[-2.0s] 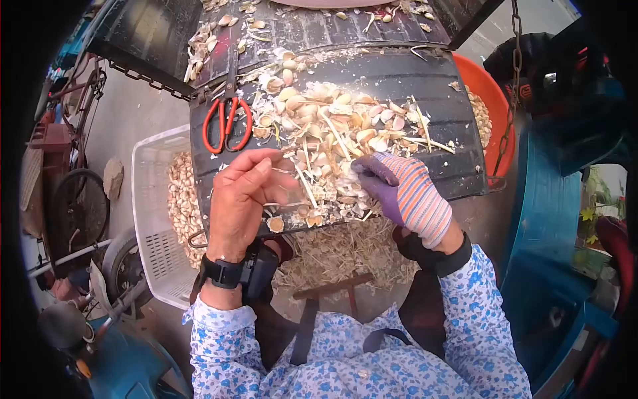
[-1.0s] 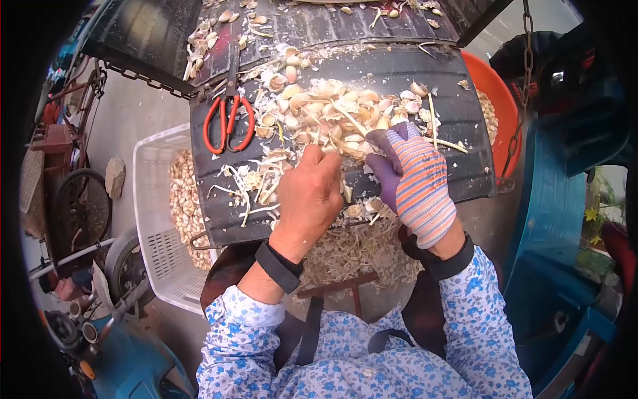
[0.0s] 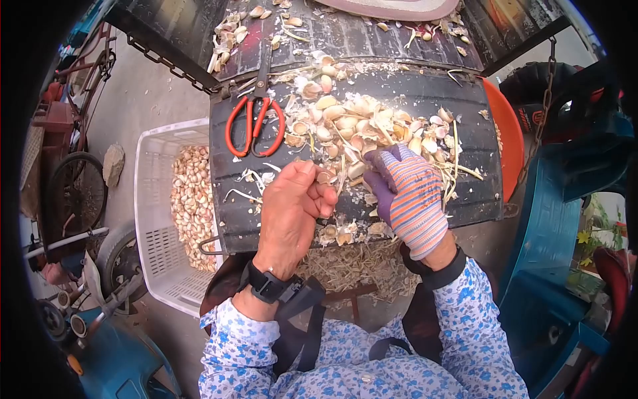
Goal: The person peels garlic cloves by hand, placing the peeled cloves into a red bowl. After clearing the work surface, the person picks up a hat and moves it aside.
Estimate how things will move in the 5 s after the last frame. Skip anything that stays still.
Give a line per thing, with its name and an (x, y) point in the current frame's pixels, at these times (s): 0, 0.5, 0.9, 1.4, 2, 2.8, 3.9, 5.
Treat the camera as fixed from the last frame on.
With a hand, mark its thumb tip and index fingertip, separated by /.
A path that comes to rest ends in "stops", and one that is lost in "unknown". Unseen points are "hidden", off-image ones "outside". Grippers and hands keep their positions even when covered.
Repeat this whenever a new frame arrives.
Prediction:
ivory garlic clove: hidden hidden hidden (356, 174) (367, 197) (388, 174) hidden hidden
left hand: (313, 170)/(321, 169) (314, 174)/(318, 167) (302, 174)/(305, 167) (345, 187)/(352, 193) (363, 209)/(371, 210) (364, 195)/(371, 203) (291, 186)/(296, 178) (342, 199)/(346, 202)
right hand: (375, 174)/(373, 158) (359, 181)/(357, 164) (353, 190)/(348, 165) (365, 167)/(356, 154) (368, 194)/(366, 179) (396, 162)/(384, 152) (338, 188)/(334, 171) (356, 209)/(348, 182)

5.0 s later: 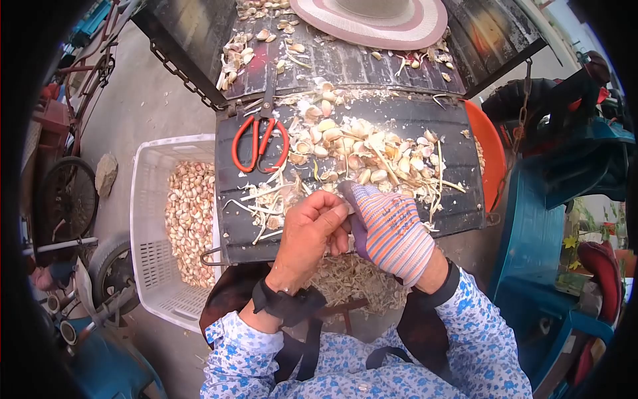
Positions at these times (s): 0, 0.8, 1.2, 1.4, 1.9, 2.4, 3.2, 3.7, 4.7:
pale garlic clove: hidden hidden (337, 177) (346, 182) (343, 191) (341, 193) (358, 188) (351, 185) hidden
left hand: (344, 208)/(348, 211) (276, 175)/(291, 170) (325, 171)/(330, 168) (349, 182)/(350, 172) (334, 180)/(338, 180) (333, 182)/(335, 184) (352, 190)/(356, 183) (342, 188)/(347, 179) (338, 187)/(353, 189)
right hand: (356, 217)/(349, 195) (325, 133)/(323, 122) (353, 161)/(349, 152) (360, 177)/(359, 171) (347, 199)/(346, 187) (342, 209)/(356, 200) (371, 199)/(372, 187) (363, 210)/(367, 199) (351, 207)/(346, 184)

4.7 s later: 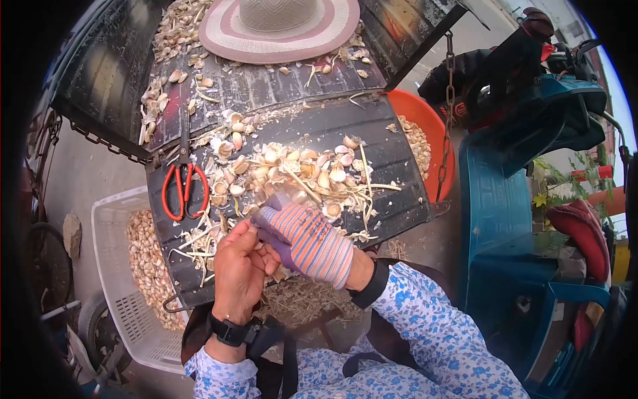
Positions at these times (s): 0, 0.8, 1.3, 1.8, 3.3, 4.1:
left hand: (252, 222)/(268, 221) (267, 222)/(278, 216) (243, 224)/(254, 219) (219, 230)/(229, 226) (220, 235)/(222, 232) (246, 241)/(244, 236)
right hand: (269, 239)/(258, 218) (342, 190)/(338, 170) (295, 212)/(287, 195) (283, 208)/(275, 193) (300, 272)/(298, 254) (271, 216)/(271, 202)

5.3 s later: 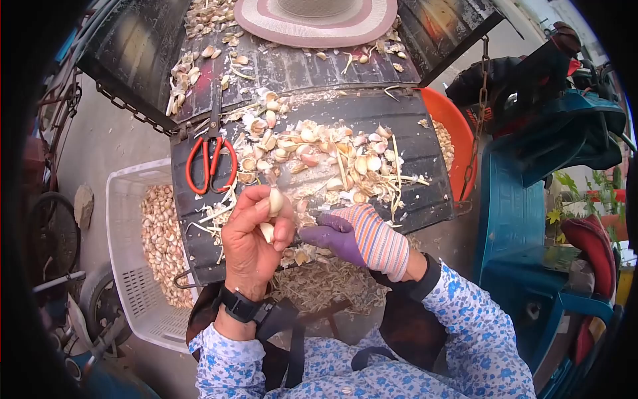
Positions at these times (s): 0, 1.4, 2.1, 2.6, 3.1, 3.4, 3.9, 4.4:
handful of peeled garlic cloves: (272, 214) (241, 227) (267, 222) (284, 212) (281, 206) (283, 209) (263, 229) (274, 219)
left hand: (262, 197)/(272, 193) (236, 202)/(242, 203) (278, 205)/(280, 195) (308, 216)/(301, 205) (286, 205)/(285, 187) (295, 213)/(292, 195) (255, 203)/(268, 207) (277, 200)/(282, 196)
right hand: (313, 236)/(317, 232) (276, 150)/(269, 129) (296, 216)/(290, 196) (302, 198)/(305, 194) (318, 195)/(317, 183) (308, 220)/(305, 197) (315, 196)/(310, 177) (288, 212)/(288, 181)

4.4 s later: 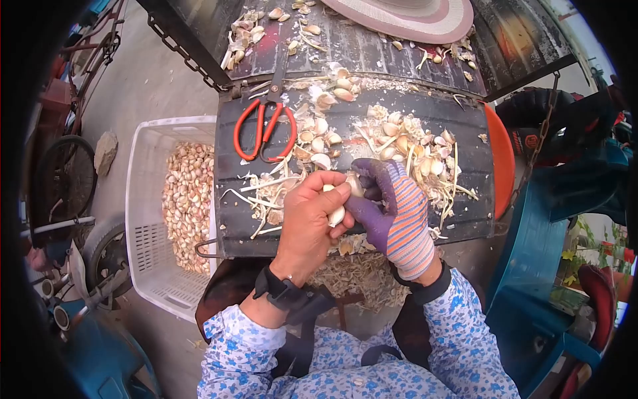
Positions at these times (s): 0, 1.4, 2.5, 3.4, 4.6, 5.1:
handful of peeled garlic cloves: (335, 204) (317, 211) (337, 195) (361, 216) (365, 222) (342, 214)
left hand: (344, 184)/(348, 181) (302, 180)/(325, 186) (356, 194)/(353, 188) (380, 224)/(370, 225) (379, 231)/(376, 229) (337, 178)/(357, 187)
right hand: (355, 200)/(360, 167) (368, 154)/(370, 135) (368, 195)/(361, 185) (375, 183)/(371, 183) (380, 192)/(373, 190) (429, 158)/(432, 142)

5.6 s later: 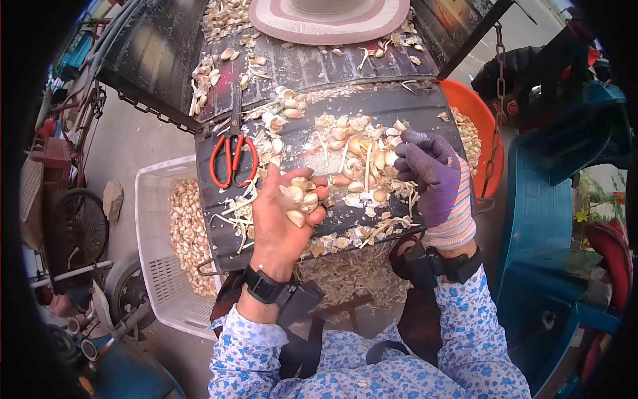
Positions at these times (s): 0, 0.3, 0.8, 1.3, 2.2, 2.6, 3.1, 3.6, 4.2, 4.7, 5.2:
handful of peeled garlic cloves: (301, 199) (390, 142) hidden hidden hidden hidden hidden hidden hidden hidden hidden
small white garlic clove: hidden hidden hidden hidden hidden hidden hidden hidden (318, 199) (320, 225) hidden
left hand: (269, 166)/(305, 171) (380, 98)/(401, 114) (487, 82)/(443, 93) (309, 211)/(308, 201) (312, 201)/(308, 194) (316, 208)/(321, 204) (336, 198)/(339, 190) (334, 186)/(335, 182) (315, 199)/(317, 192) (310, 224)/(320, 218) (258, 394)/outside
right hand: (412, 148)/(406, 138) (452, 170)/(439, 165) (484, 180)/(475, 177) (390, 194)/(386, 181) (342, 191)/(342, 179) (367, 180)/(364, 166) (367, 177)/(364, 164) (374, 177)/(372, 166) (332, 213)/(331, 192) (358, 172)/(355, 153) (339, 188)/(337, 175)

